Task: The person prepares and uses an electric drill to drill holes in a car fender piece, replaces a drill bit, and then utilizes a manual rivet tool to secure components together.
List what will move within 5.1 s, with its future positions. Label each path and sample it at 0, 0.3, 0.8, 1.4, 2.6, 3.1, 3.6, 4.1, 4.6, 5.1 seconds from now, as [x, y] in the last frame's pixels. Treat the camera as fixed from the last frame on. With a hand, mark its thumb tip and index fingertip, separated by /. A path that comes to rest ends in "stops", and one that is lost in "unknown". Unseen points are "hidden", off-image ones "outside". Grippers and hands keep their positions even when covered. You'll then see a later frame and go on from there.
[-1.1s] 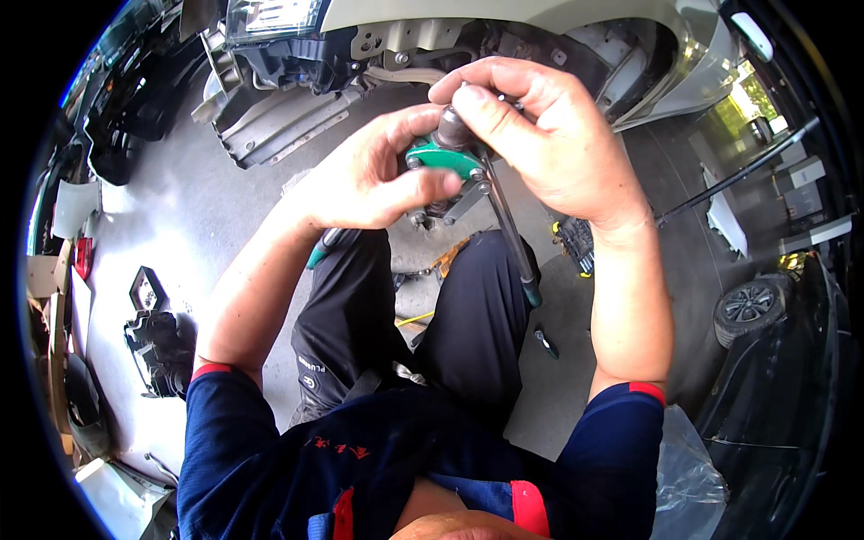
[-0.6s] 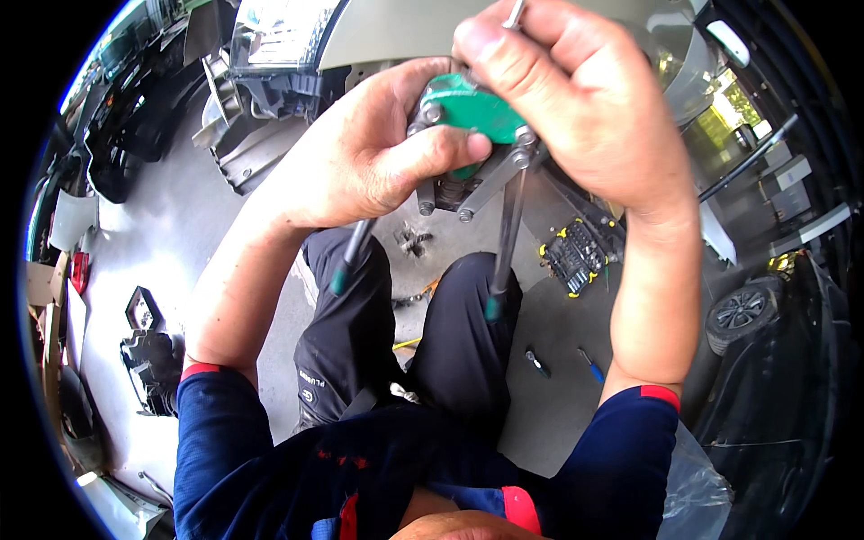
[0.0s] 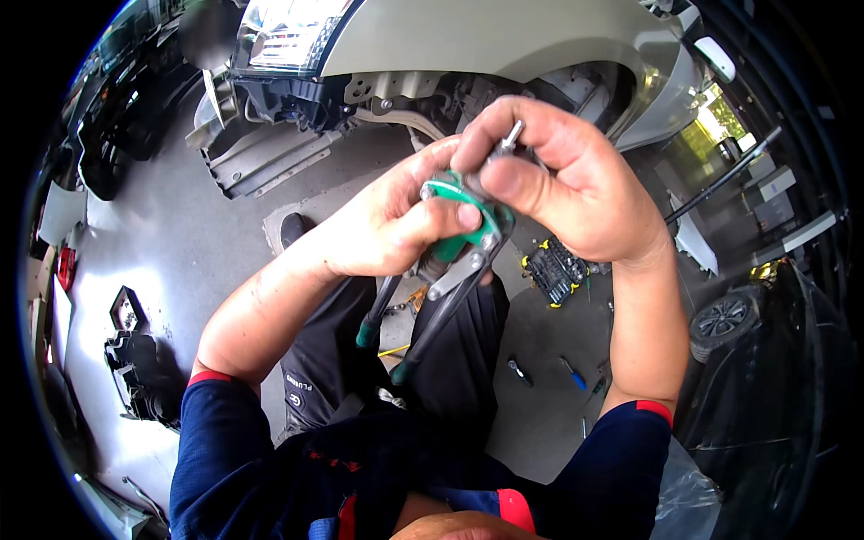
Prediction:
green manual rivet tool: [459, 216] [449, 216] [451, 211] [455, 220] [448, 214] [447, 224] [444, 215] [451, 226] [448, 222] [433, 212]
small metal rivet nut: hidden hidden [536, 157] hidden hidden hidden [509, 167] [493, 166] [478, 165] [464, 164]
left hand: [466, 210]/[491, 150] [456, 207]/[473, 151] [455, 200]/[474, 158] [463, 195]/[477, 174] [448, 194]/[472, 151] [443, 200]/[470, 170] [437, 191]/[466, 159] [446, 201]/[475, 173] [450, 193]/[466, 177] [428, 185]/[441, 183]
right hand: [482, 160]/[464, 152] [454, 160]/[463, 159] [466, 170]/[456, 157] [491, 174]/[467, 159] [467, 177]/[435, 152] [475, 190]/[444, 168] [465, 183]/[433, 163] [478, 177]/[448, 164] [504, 162]/[482, 102] [465, 179]/[451, 142]

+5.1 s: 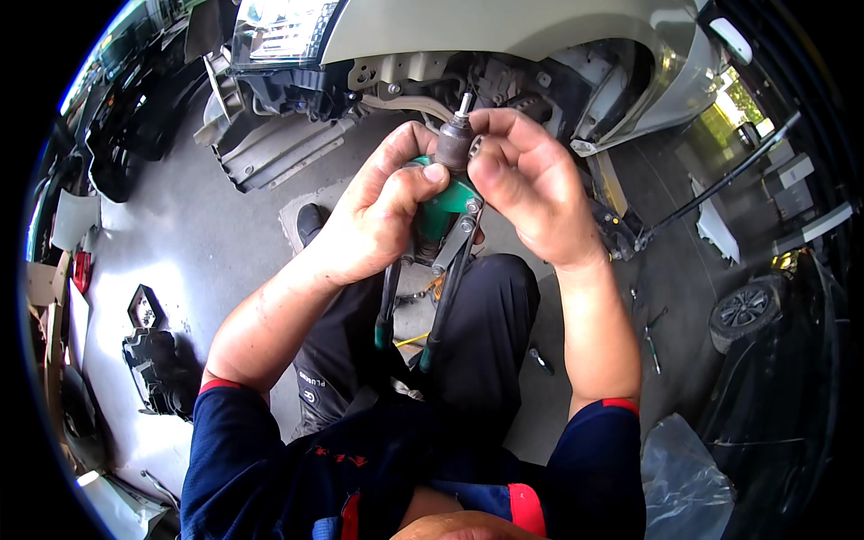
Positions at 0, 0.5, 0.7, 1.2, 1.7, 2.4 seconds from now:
green manual rivet tool: [444, 198] [421, 119] [480, 77] [425, 188] [440, 200] [429, 190]
small metal rivet nut: [475, 146] hidden hidden hidden [442, 141] hidden
left hand: [437, 170]/[452, 167] [399, 99]/[418, 71] [411, 229]/[416, 174] [352, 231]/[353, 209] [451, 114]/[479, 108] [450, 96]/[444, 118]
right hand: [476, 162]/[461, 122] [411, 258]/[408, 251] [428, 242]/[421, 237] [514, 264]/[503, 254] [509, 268]/[502, 262] [497, 261]/[488, 253]

